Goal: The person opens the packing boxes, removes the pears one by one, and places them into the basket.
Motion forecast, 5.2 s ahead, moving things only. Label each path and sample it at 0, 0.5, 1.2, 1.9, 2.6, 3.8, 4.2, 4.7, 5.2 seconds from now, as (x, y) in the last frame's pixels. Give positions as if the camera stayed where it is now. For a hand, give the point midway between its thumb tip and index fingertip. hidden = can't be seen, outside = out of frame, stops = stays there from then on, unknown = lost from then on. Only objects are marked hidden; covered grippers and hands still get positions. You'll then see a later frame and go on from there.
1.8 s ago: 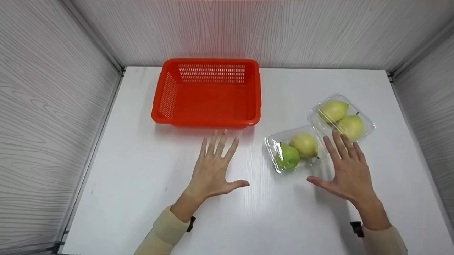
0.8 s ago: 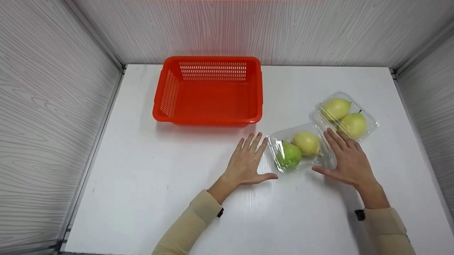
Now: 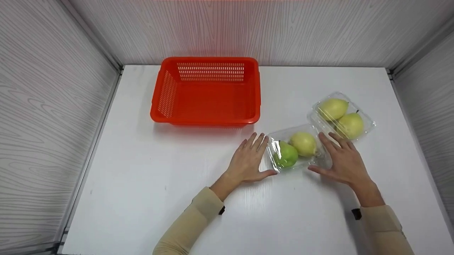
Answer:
clear plastic clamshell box: (294, 149) (289, 151) (279, 155) (269, 158) (257, 162) (248, 162) stops
green pear: (285, 155) (280, 158) (269, 161) (257, 164) (245, 166) (236, 166) stops
left hand: (269, 151) (264, 152) (253, 154) (241, 156) (229, 158) (220, 159) (219, 159) (214, 159) (210, 158)
right hand: (312, 148) (307, 151) (298, 156) (287, 162) (275, 166) (266, 167) (267, 167) (260, 168) (244, 175)

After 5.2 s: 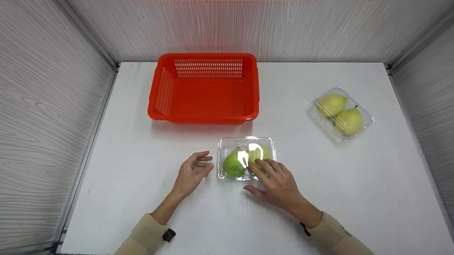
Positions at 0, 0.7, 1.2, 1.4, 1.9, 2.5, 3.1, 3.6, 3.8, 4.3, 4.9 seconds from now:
left hand: (209, 155) (214, 162) (216, 165) (217, 165) stops
right hand: (244, 172) (226, 175) (223, 174) (224, 174) (225, 173) (224, 176) (230, 175) (228, 175) (227, 176) (227, 176) (224, 175)

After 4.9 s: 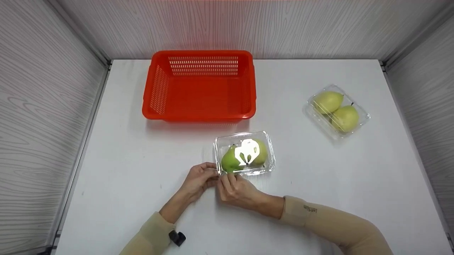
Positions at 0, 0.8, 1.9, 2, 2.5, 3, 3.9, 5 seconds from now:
left hand: (216, 167) (217, 166) (214, 163) (214, 163) (210, 161) (208, 159) (238, 173) (250, 169)
right hand: (221, 175) (221, 171) (250, 168) (252, 167) (260, 165) stops

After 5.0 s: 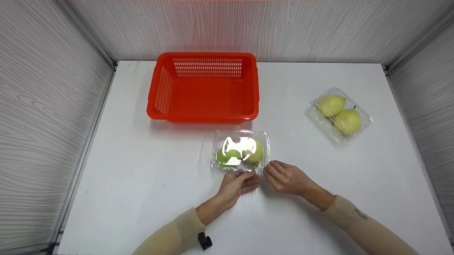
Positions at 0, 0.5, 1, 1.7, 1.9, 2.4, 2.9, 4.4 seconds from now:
left hand: (252, 170) (251, 170) (251, 170) (227, 168) (219, 166) (207, 155) (210, 153) (209, 164)
right hand: (263, 165) (263, 164) (265, 160) (268, 154) (268, 153) (268, 149) (267, 145) (266, 122)

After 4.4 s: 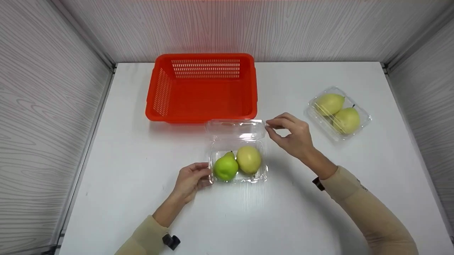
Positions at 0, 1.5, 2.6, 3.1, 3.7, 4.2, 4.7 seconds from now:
left hand: (209, 165) (209, 165) (209, 165) (205, 156) (216, 148) (227, 156) (230, 163)
right hand: (265, 122) (271, 128) (261, 157) stops

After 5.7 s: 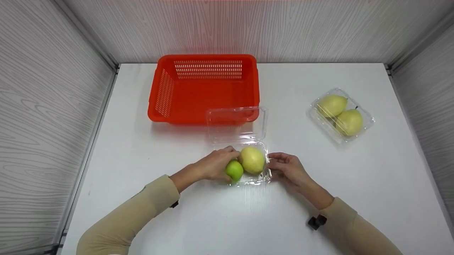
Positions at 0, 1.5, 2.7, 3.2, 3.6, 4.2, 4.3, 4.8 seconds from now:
green pear: (231, 169) (195, 118) (182, 96) (187, 103) stops
left hand: (233, 169) (197, 115) (182, 89) (187, 96) (187, 96) (190, 82) (193, 82) (208, 95)

